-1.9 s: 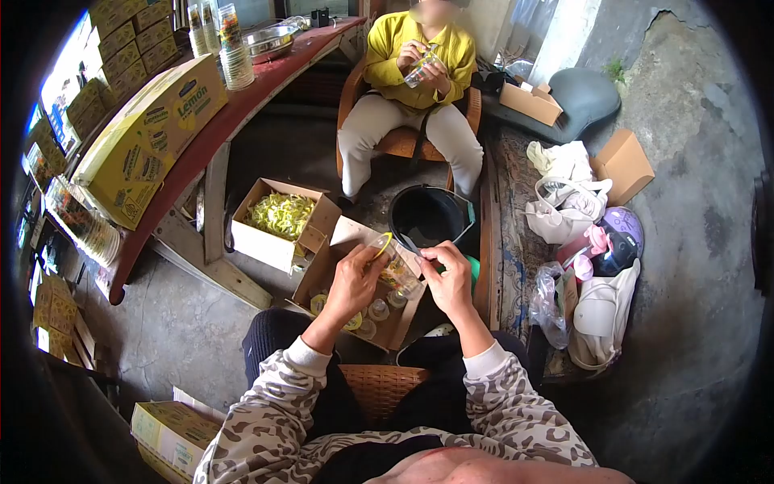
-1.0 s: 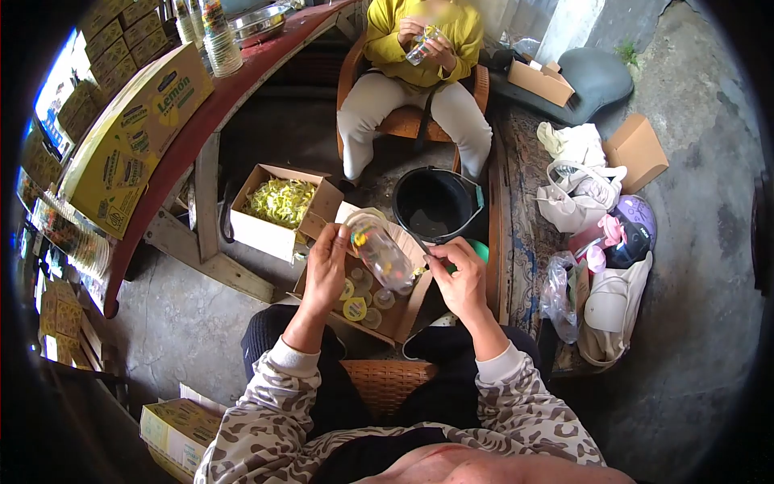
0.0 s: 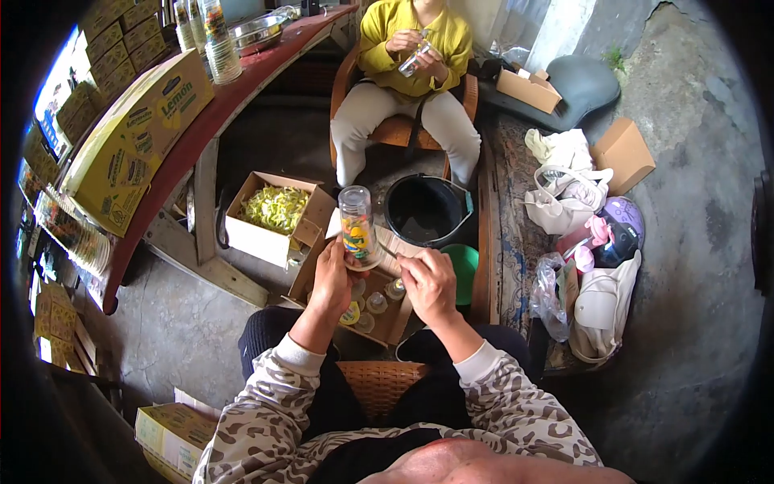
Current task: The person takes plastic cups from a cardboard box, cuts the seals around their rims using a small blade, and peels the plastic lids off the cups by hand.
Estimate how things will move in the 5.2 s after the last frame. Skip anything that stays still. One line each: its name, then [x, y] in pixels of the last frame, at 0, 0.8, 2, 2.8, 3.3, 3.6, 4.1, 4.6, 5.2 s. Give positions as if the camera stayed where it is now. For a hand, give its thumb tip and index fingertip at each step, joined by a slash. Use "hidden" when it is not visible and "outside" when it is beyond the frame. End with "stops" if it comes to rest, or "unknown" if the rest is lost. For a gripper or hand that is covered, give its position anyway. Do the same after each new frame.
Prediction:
small metal blade: [388, 250] [401, 244] [394, 250] [387, 252] [384, 252] [386, 247] [390, 248] [405, 244] [390, 248]
left hand: [336, 233]/[352, 244] [352, 242]/[369, 243] [344, 238]/[358, 240] [339, 240]/[353, 250] [333, 234]/[350, 246] [341, 237]/[358, 244] [344, 243]/[360, 251] [345, 238]/[363, 238] [344, 240]/[355, 242]
right hand: [404, 269]/[400, 259] [411, 262]/[409, 254] [405, 265]/[406, 262] [399, 266]/[397, 261] [395, 269]/[395, 262] [397, 271]/[396, 259] [398, 267]/[398, 256] [410, 254]/[410, 251] [406, 260]/[403, 256]

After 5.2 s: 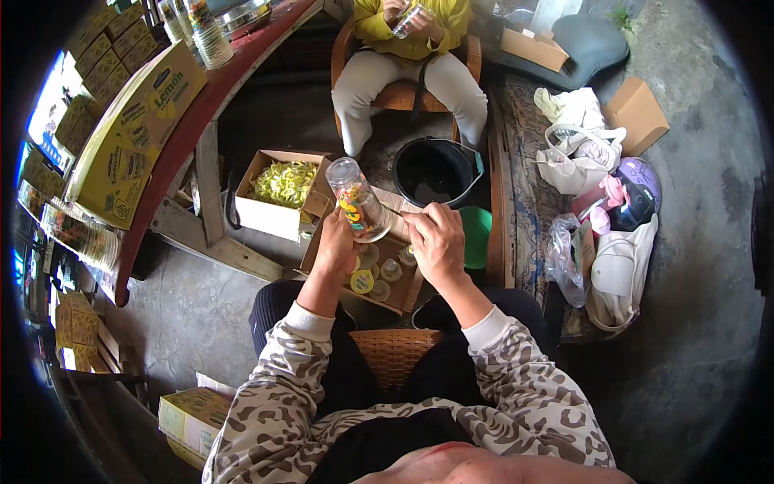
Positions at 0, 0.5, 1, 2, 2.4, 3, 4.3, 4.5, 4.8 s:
clear printed plastic cup with open yellow rim: [357, 200] [364, 206] [372, 219] [424, 214] [400, 211] [392, 229] [376, 226] [368, 221] [360, 220]
small metal blade: [393, 211] [396, 213] [413, 196] [428, 190] [445, 181] [400, 215] [407, 202] [399, 204] [390, 210]
left hand: [347, 206]/[359, 208] [353, 207]/[364, 204] [364, 203]/[377, 208] [394, 223]/[404, 218] [385, 219]/[378, 217] [391, 225]/[387, 225] [348, 193]/[365, 199] stops
right hand: [410, 222]/[407, 218] [413, 224]/[408, 218] [413, 214]/[416, 210] [429, 211]/[427, 204] [448, 196]/[452, 190] [408, 226]/[405, 217] [423, 212]/[420, 207] [417, 220]/[411, 211] [409, 225]/[403, 214]

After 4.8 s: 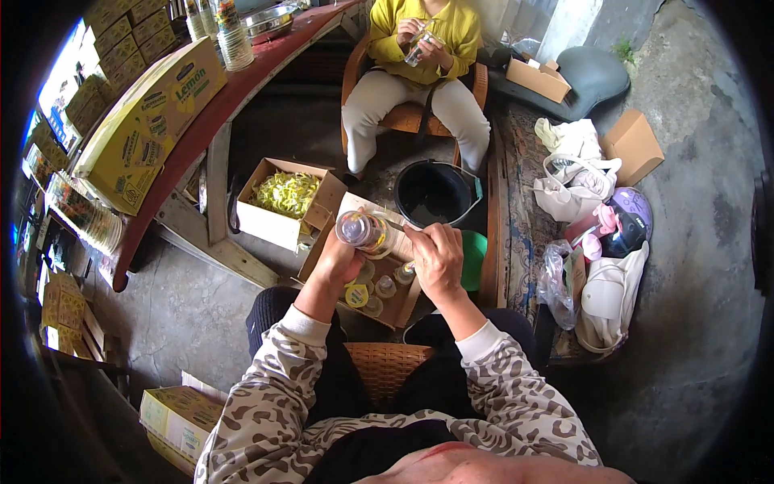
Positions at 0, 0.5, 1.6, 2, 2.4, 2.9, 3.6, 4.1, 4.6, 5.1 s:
clear printed plastic cup with open yellow rim: [365, 232] [368, 236] [367, 237] [387, 241] [401, 245] [408, 244] [409, 247] [411, 242] [397, 252] [389, 245]
small metal blade: [395, 225] [404, 222] [398, 229] [418, 213] [426, 211] [413, 222] [418, 214] [434, 207] [418, 217] [415, 224]
left hand: [356, 210]/[371, 214] [367, 216]/[374, 219] [378, 228]/[378, 229] [368, 215]/[382, 221] [374, 216]/[383, 216] [394, 230]/[398, 223] [401, 248]/[408, 236] [397, 241]/[403, 231] [375, 217]/[386, 225] [376, 218]/[391, 219]
right hand: [412, 240]/[408, 230] [415, 234]/[410, 226] [410, 242]/[403, 233] [426, 226]/[430, 220] [434, 222]/[437, 217] [425, 232]/[427, 228] [429, 230]/[431, 227] [440, 220]/[444, 217] [424, 230]/[427, 225] [413, 237]/[417, 233]

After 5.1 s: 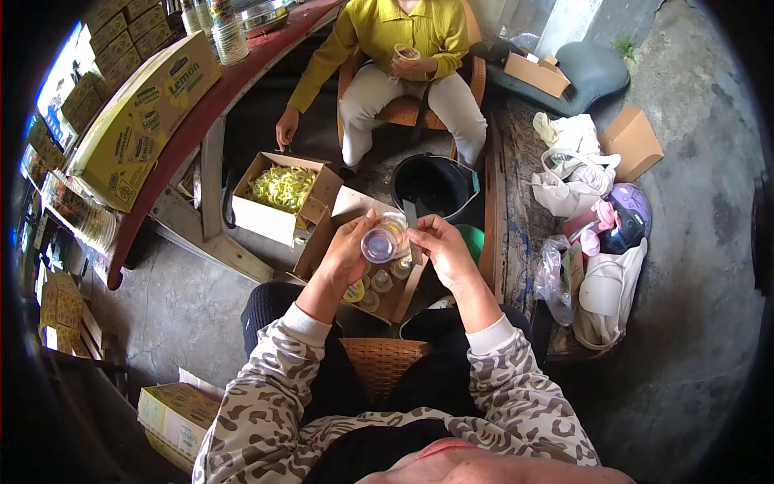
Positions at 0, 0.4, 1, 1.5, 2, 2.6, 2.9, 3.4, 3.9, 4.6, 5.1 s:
clear printed plastic cup with open yellow rim: [385, 240] [394, 234] [351, 207] [75, 226] hidden [63, 191] [59, 194] [55, 195] [55, 195] [55, 195] hidden
small metal blade: [411, 218] [432, 205] [462, 189] [447, 203] [438, 208] [435, 211] [433, 209] [430, 213] [441, 200] [430, 206] [433, 199]
left hand: [371, 212]/[387, 213] [379, 218]/[396, 221] [339, 227]/[344, 203] [75, 265]/[69, 237] unknown
right hand: [409, 231]/[413, 227] [427, 216]/[435, 213] [453, 203]/[459, 200] [441, 206]/[448, 207] [436, 211]/[441, 209] [433, 213]/[437, 210] [431, 212]/[436, 210] [428, 216]/[434, 211] [436, 212]/[442, 211] [426, 217]/[433, 215] [428, 210]/[434, 208]

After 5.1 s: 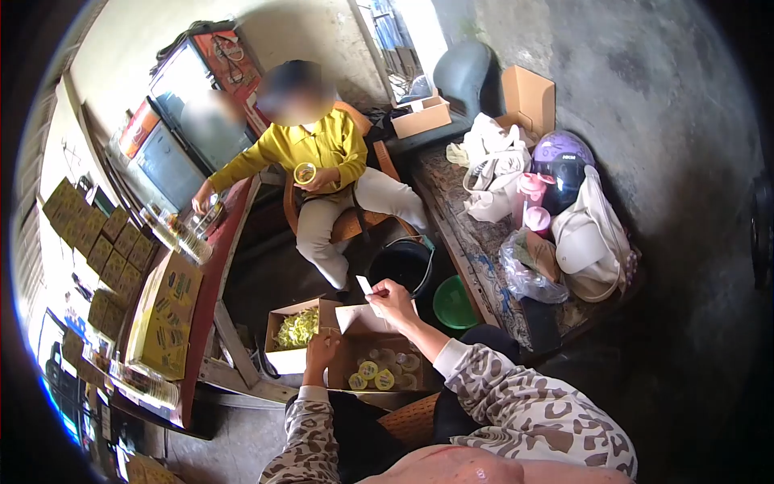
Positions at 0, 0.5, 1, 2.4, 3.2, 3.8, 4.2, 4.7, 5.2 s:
small metal blade: [365, 287] [353, 287] [349, 281] [367, 284] [371, 287] [372, 278] [372, 281] [365, 297] [355, 300]
plastic cup with yellow lemon lid: [385, 380] [385, 380] hidden [384, 377] [383, 374] [367, 324] [323, 300] [320, 316] [320, 320]
left hand: [340, 342]/[333, 336] [329, 356]/[323, 350] [329, 366]/[324, 361] [389, 375]/[381, 368] [391, 382]/[382, 366] [364, 331]/[350, 317] [299, 301]/[310, 276] [326, 319]/[337, 300] [349, 332]/[334, 308]
right hand: [366, 296]/[371, 292] [354, 295]/[361, 291] [353, 291]/[357, 289] [372, 294]/[377, 288] [379, 297]/[381, 289] [380, 288]/[383, 282] [377, 290]/[382, 285] [370, 305]/[373, 299] [369, 300]/[364, 296]

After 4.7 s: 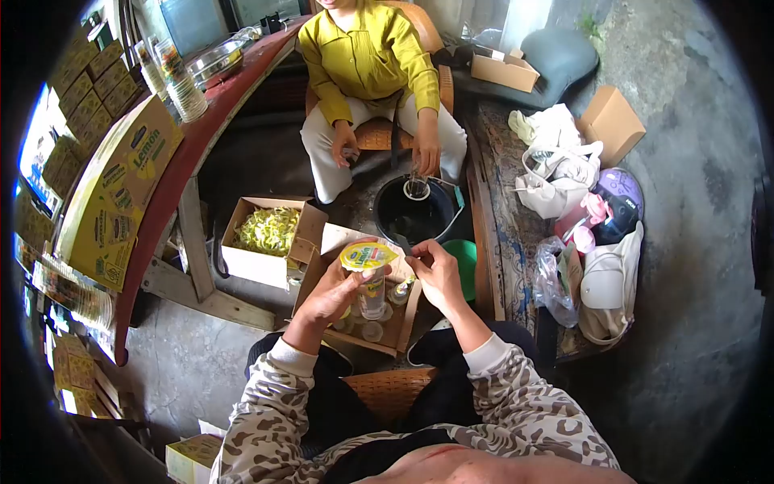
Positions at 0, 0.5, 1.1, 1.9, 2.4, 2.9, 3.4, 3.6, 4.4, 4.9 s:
small metal blade: [404, 246] [402, 249] [383, 269] [380, 270] [389, 268] [392, 266] [380, 280] [377, 282] [375, 283] [380, 276]
plastic cup with yellow lemon lid: [370, 271] [361, 267] [380, 269] [386, 274] [383, 270] [375, 266] [377, 271] [376, 274] [383, 277] [384, 278]
left hand: [369, 272]/[376, 241] [379, 289]/[367, 249] [395, 288]/[378, 253] [401, 290]/[381, 256] [399, 286]/[379, 252] [391, 286]/[374, 249] [392, 295]/[380, 254] [392, 297]/[380, 259] [395, 304]/[388, 261] [395, 304]/[389, 260]
right hand: [408, 258]/[413, 252] [418, 257]/[418, 251] [399, 279]/[387, 271] [393, 280]/[383, 274] [402, 276]/[391, 269] [412, 266]/[405, 262] [400, 279]/[389, 275] [400, 280]/[388, 276] [396, 281]/[382, 278] [402, 274]/[391, 272]

